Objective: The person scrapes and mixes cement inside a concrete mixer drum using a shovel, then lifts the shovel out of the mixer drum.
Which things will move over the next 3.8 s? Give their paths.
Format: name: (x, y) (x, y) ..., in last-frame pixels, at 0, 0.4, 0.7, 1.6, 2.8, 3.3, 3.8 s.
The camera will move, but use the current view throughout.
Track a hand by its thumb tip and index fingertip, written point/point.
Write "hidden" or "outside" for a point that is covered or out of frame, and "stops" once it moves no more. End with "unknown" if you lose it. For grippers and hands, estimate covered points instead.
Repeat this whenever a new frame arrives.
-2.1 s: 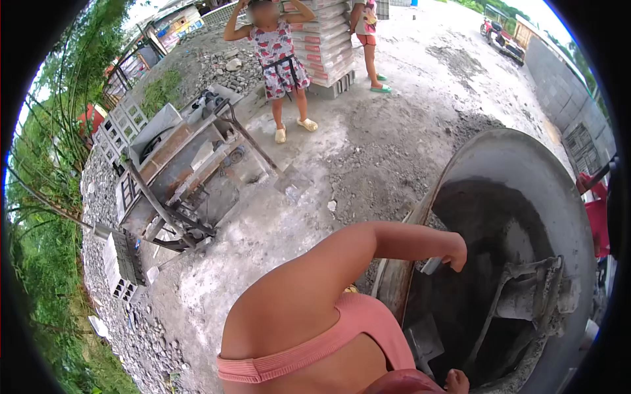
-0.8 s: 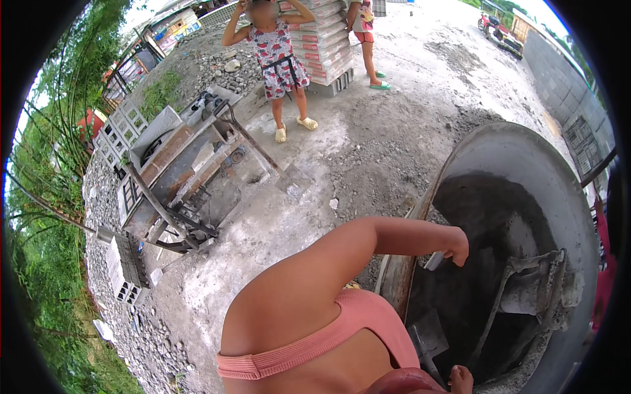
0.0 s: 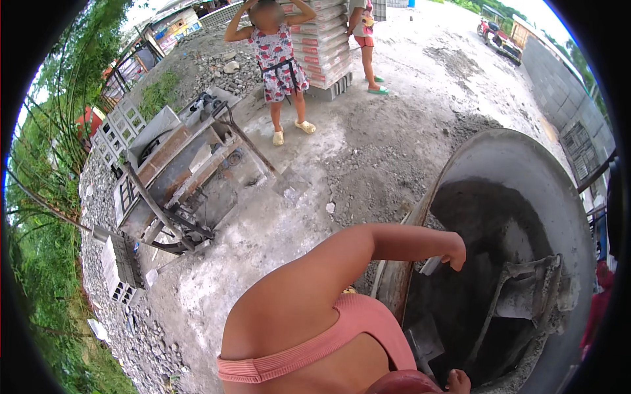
left hand: (455, 268)/(443, 264) (454, 267)/(442, 263) (455, 268)/(443, 263) (456, 267)/(444, 264) (483, 164)/(487, 134) (318, 28)/(296, 24) (343, 45)/(337, 47)

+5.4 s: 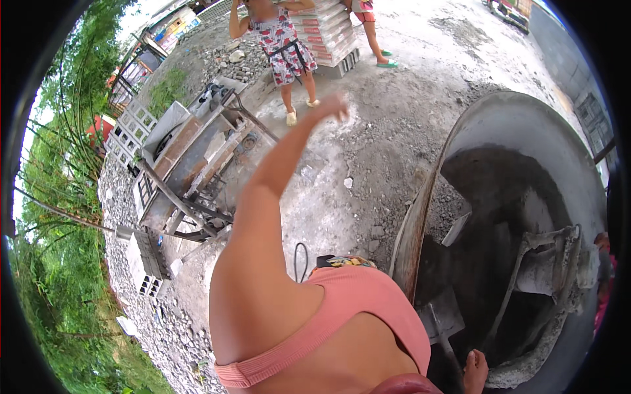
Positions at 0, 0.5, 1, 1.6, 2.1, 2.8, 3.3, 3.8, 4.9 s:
left hand: (361, 115)/(360, 115) (311, 215)/(311, 220) (302, 209)/(301, 211) (271, 214)/(274, 217) (256, 206)/(259, 210) (247, 190)/(250, 195) (251, 179)/(250, 182) (278, 163)/(288, 169) (143, 76)/(154, 53)
right hand: (470, 358)/(472, 357) (487, 321)/(492, 319) (335, 165)/(344, 165) (293, 27)/(288, 18) (256, 12)/(260, 1) (310, 131)/(313, 134) (340, 247)/(335, 255) (317, 131)/(326, 128) (269, 4)/outside

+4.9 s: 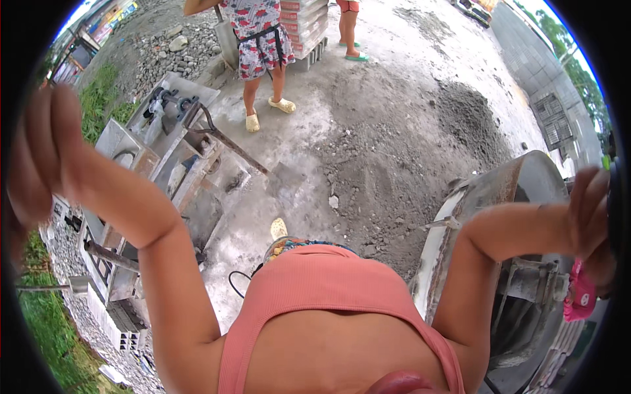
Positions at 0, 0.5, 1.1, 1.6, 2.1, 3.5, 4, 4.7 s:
metal shovel with dark shaft and black D-grip: hidden hidden hidden hidden (491, 378) (491, 378) (491, 378) (463, 366)

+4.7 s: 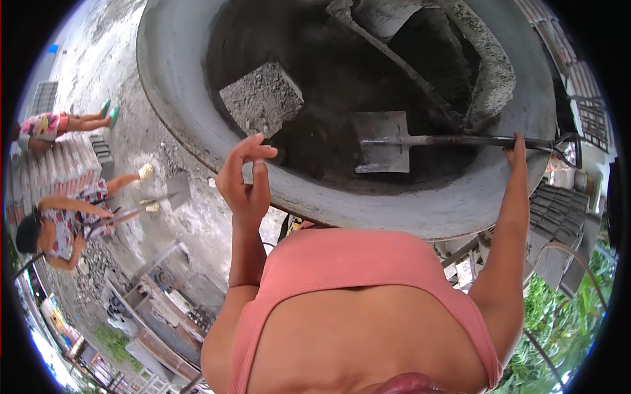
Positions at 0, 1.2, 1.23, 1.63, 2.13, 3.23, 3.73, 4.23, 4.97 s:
metal shovel with dark shaft and black D-grip: (463, 141) (461, 151) (457, 149) (441, 120) (455, 154) (411, 178) (413, 174) stops
left hand: (251, 160)/(258, 137) (217, 140)/(223, 124) (216, 140)/(222, 124) (217, 147)/(225, 128) (206, 157)/(211, 136) (208, 152)/(218, 133) (193, 188)/(173, 155) (338, 325)/(329, 268) (224, 372)/(107, 268)
right hand: (514, 132)/(511, 137) (552, 158)/(550, 161) (549, 152)/(546, 156) (538, 94)/(536, 101) (544, 168)/(541, 173) (478, 191)/(468, 184) (479, 184)/(473, 180) (476, 182)/(473, 179) (474, 181)/(474, 176)

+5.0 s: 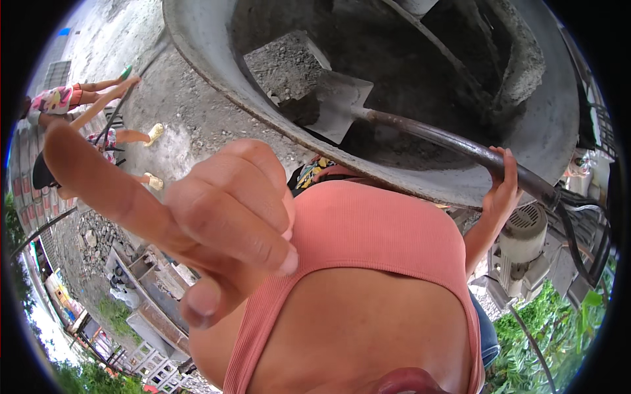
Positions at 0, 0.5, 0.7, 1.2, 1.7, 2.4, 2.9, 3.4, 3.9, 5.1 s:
metal shovel with dark shaft and black D-grip: (449, 140) (448, 139) (449, 140) (448, 140) (449, 140) (448, 139) (470, 155) (488, 166) (479, 168) (521, 176)
left hand: (230, 349)/(68, 118) (212, 287)/(127, 247) (230, 129)/(222, 92) (318, 87)/(325, 62) (296, 78)/(313, 68) (270, 80)/(291, 68) (282, 85)/(296, 76) (308, 78)/(314, 71) (270, 69)/(279, 60) (251, 65)/(252, 77)
right hand: (507, 153)/(506, 149) (506, 153)/(505, 149) (508, 155)/(506, 151) (508, 154)/(506, 150) (508, 154)/(506, 149) (506, 153)/(505, 149) (509, 157)/(497, 157) (566, 194)/(554, 192) (588, 235)/(583, 234) unknown

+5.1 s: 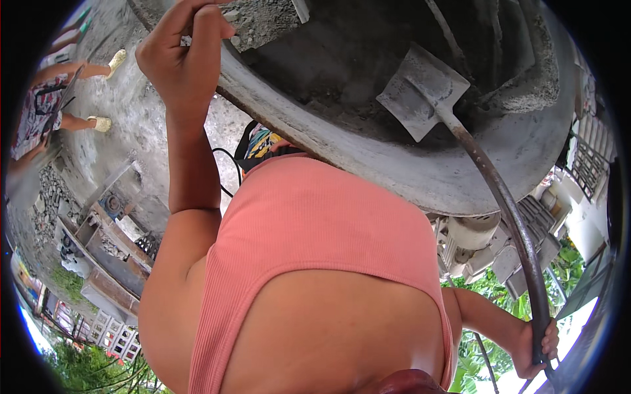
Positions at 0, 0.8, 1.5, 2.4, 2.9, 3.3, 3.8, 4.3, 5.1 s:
metal shovel with dark shaft and black D-grip: (493, 182) (468, 186) (481, 211) (448, 179) (471, 120) (478, 107) (460, 132) (478, 111) (477, 127)
left hand: (212, 4)/(211, 20) (259, 1)/outside (479, 195)/(467, 194) (440, 157)/(434, 146) (453, 99)/(448, 95) (453, 124)/(431, 116) (450, 160)/(443, 149) (462, 119)/(442, 117) (471, 126)/(440, 122)
right hand: (540, 366)/(546, 356) (537, 330)/(543, 316) (533, 358)/(537, 340) (402, 370)/(431, 367) (417, 272)/(456, 264) (398, 237)/(412, 207) (405, 262)/(422, 254) (401, 216)/(423, 200) (401, 249)/(436, 232)

